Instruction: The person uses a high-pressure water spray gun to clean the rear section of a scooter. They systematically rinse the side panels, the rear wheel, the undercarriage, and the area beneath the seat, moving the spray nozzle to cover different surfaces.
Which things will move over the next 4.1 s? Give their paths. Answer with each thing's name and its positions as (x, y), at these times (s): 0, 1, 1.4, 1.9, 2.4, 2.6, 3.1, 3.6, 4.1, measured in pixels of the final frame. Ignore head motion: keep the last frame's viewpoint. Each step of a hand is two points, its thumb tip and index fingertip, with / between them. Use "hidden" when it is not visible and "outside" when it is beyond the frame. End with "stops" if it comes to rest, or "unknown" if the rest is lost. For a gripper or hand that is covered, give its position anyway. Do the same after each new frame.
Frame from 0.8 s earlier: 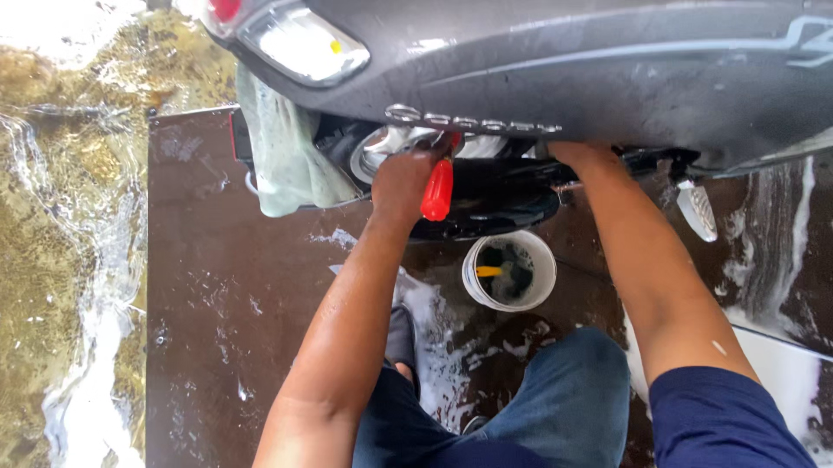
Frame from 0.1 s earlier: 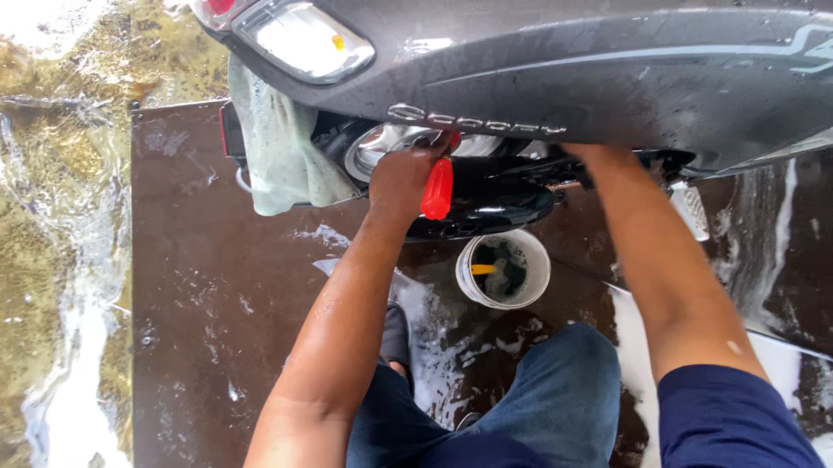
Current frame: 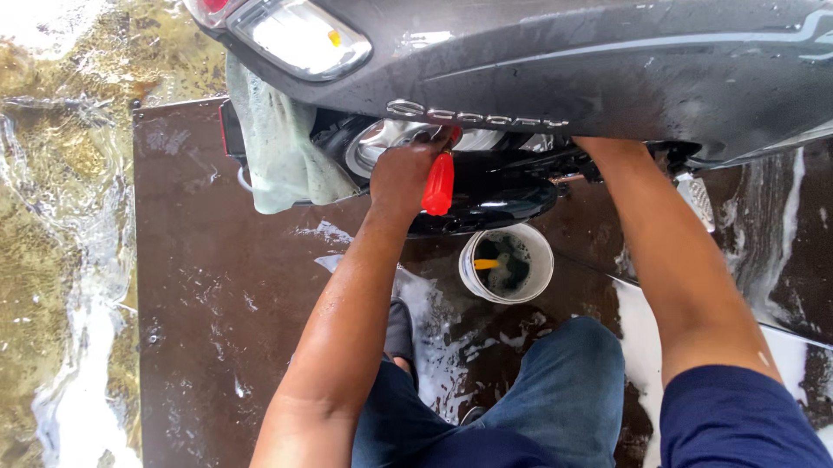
yellow-handled scrub brush: hidden hidden hidden (598, 161) (538, 238) (522, 257) hidden hidden hidden
left hand: (443, 161)/(455, 133) (442, 155)/(456, 127) (438, 159)/(452, 137) (449, 159)/(461, 130) (462, 163)/(468, 133) stops

